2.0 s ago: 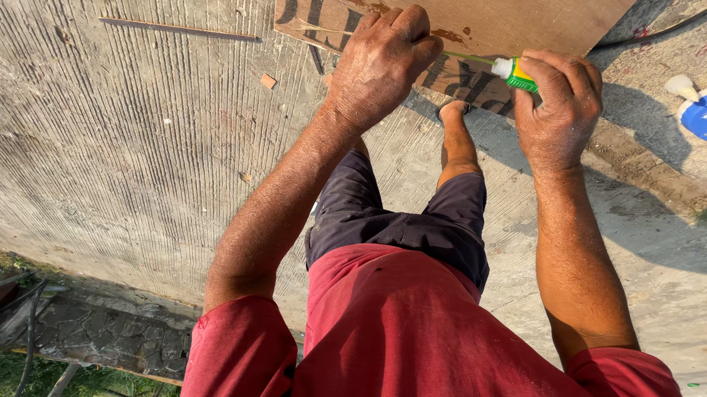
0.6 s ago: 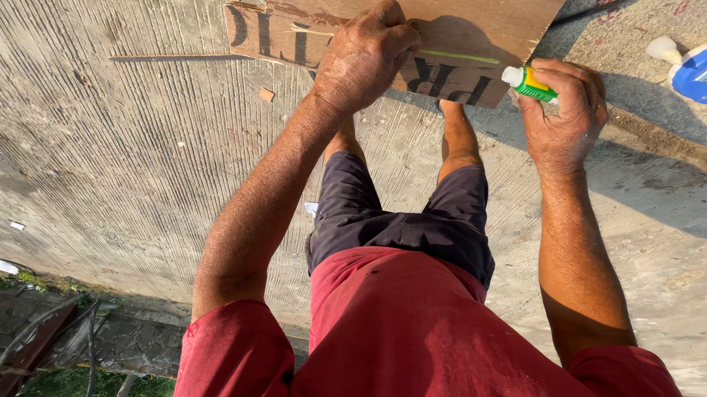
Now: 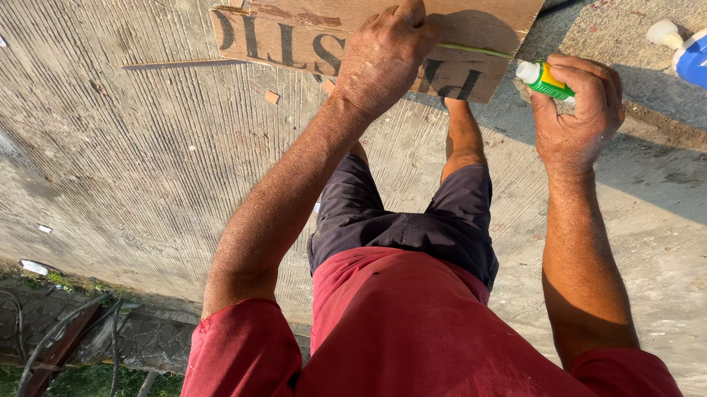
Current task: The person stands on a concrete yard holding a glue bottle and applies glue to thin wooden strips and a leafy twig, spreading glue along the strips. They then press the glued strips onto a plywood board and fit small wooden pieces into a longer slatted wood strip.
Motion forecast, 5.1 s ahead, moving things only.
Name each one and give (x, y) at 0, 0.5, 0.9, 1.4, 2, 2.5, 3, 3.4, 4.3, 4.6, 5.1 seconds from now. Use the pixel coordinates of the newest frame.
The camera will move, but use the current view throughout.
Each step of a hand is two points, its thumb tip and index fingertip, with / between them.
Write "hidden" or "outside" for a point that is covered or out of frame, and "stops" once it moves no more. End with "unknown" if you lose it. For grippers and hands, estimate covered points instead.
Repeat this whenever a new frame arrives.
green and yellow glue bottle: (548, 81) (558, 80) (555, 79) (552, 79) (527, 76) (488, 88) (512, 78) (525, 71) (521, 71) (517, 69) (512, 67)
thin green twig: (414, 41) (421, 36) (404, 43) (407, 45) (394, 63) (417, 74) (384, 60) (360, 36) (359, 34) (369, 51) (376, 47)
left hand: (418, 42)/(423, 30) (426, 42)/(428, 32) (410, 42)/(411, 36) (416, 47)/(415, 39) (399, 64)/(399, 56) (442, 90)/(440, 81) (389, 64)/(383, 57) (376, 40)/(372, 30) (365, 34)/(370, 26) (375, 51)/(372, 45) (387, 51)/(384, 45)
right hand: (533, 89)/(554, 76) (543, 84)/(564, 74) (536, 81)/(559, 73) (533, 78)/(556, 74) (516, 79)/(529, 73) (479, 97)/(493, 88) (495, 82)/(513, 74) (509, 75)/(529, 67) (506, 75)/(524, 66) (503, 75)/(519, 63) (495, 76)/(513, 64)

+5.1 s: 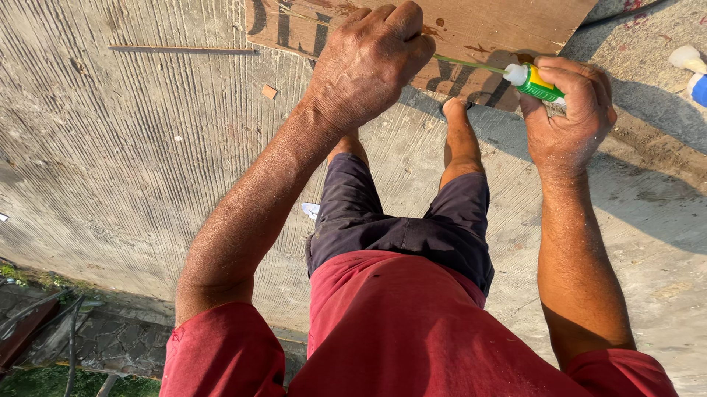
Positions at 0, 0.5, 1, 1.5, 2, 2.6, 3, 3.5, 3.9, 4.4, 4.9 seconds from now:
green and yellow glue bottle: (537, 83) (531, 82) (505, 97) (546, 85) (566, 79) (580, 74) (590, 77) (630, 80) (640, 88) (612, 84) (562, 72)
thin green twig: (409, 50) (476, 45) (434, 61) (416, 44) (409, 21) (398, 18) (388, 14) (454, 25) (464, 28) (389, 27) (316, 26)
left hand: (419, 54)/(417, 48) (483, 59)/(476, 48) (463, 83)/(467, 75) (428, 52)/(424, 35) (424, 25)/(415, 17) (403, 21)/(406, 8) (395, 15)/(398, 12) (463, 31)/(465, 18) (468, 31)/(468, 25) (392, 25)/(390, 24) (330, 25)/(324, 20)
right hand: (517, 90)/(540, 79) (514, 98)/(533, 76) (496, 103)/(517, 92) (523, 90)/(553, 83) (544, 84)/(574, 75) (555, 79)/(592, 69) (565, 80)/(601, 74) (598, 81)/(643, 77) (613, 84)/(653, 81) (585, 93)/(624, 83) (541, 77)/(572, 70)

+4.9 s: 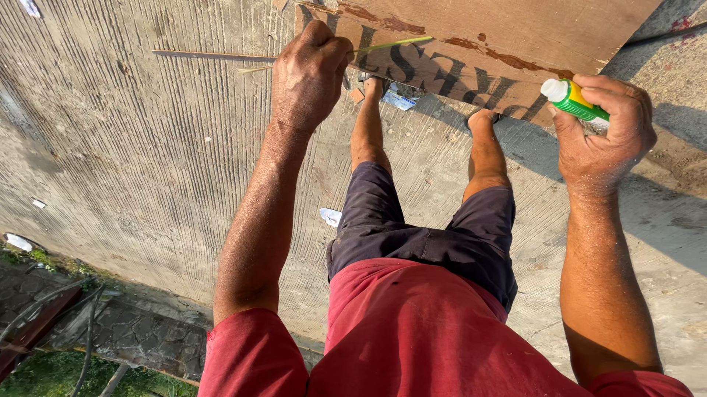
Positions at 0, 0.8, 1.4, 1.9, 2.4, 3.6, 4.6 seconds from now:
green and yellow glue bottle: (576, 103) (532, 97) (501, 103) (555, 75) (561, 75) (615, 15) outside
thin green twig: (340, 53) (392, 80) (429, 89) (370, 46) (358, 23) (335, 30) outside
left hand: (353, 52)/(348, 48) (405, 83)/(409, 73) (450, 101)/(457, 87) (387, 55)/(382, 42) (376, 31)/(372, 24) (357, 37)/(352, 30) outside
right hand: (555, 106)/(585, 102) (517, 105)/(538, 95) (486, 108)/(509, 98) (534, 82)/(562, 72) (536, 80)/(568, 70) (586, 25)/outside outside

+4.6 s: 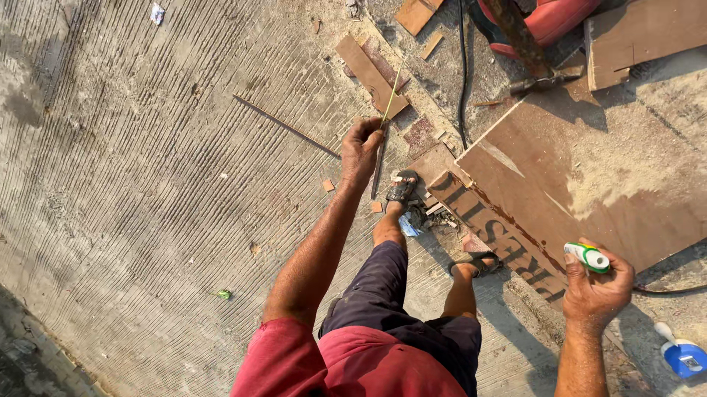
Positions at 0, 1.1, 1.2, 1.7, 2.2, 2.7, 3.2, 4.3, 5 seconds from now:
green and yellow glue bottle: (588, 257) (504, 228) (503, 228) (476, 262) (503, 307) (531, 348) (538, 356) outside outside
thin green twig: (386, 114) outside outside outside outside stops
left hand: (382, 125)/(381, 114) (406, 4)/outside (404, 3)/outside outside (388, 75)/(387, 61) (608, 104)/(680, 19) (621, 141)/(697, 64) (378, 359)/(384, 336) (222, 303)/(228, 284)
right hand: (569, 253)/(600, 251) (490, 231)/(514, 221) (489, 230)/(512, 220) (464, 262)/(481, 254) (491, 304)/(512, 298) (516, 344)/(539, 345) (522, 346)/(544, 348) outside outside

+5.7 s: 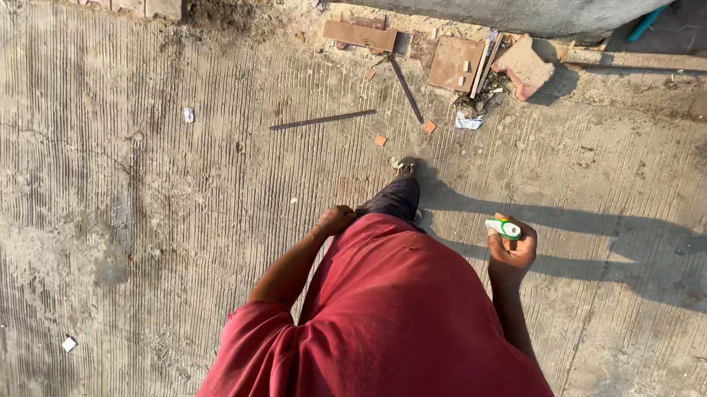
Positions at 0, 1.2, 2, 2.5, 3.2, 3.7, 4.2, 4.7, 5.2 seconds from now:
green and yellow glue bottle: (504, 228) (403, 123) (403, 114) (392, 98) (476, 58) (634, 7) outside outside outside
notched thick plywood strip: (360, 35) (360, 35) (361, 44) (360, 45) (387, 48) outside outside outside outside
left hand: (366, 211)/(361, 210) (366, 44)/(360, 57) (361, 54)/(369, 37) (360, 61)/(363, 35) (388, 64)/(392, 47) outside outside outside outside
right hand: (494, 230)/(513, 221) (401, 125)/(405, 117) (399, 115)/(403, 110) (388, 101)/(391, 92) (469, 62)/(480, 49) (623, 11)/outside outside outside outside

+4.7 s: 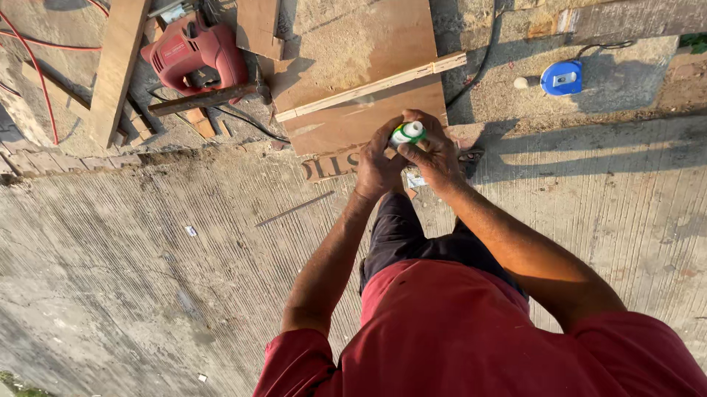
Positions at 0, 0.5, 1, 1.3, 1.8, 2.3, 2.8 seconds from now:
green and yellow glue bottle: (408, 133) (317, 120) outside hidden hidden hidden hidden
notched thick plywood strip: (372, 88) (364, 79) (333, 180) (371, 263) (425, 312) (428, 351) outside
left hand: (415, 156)/(400, 119) (319, 130)/(306, 108) (224, 308)/(224, 314) unknown
right hand: (398, 153)/(401, 125) (420, 72)/(429, 54) (457, 220)/(466, 173) (525, 344)/(547, 270) outside/(647, 338) outside/(650, 376) outside

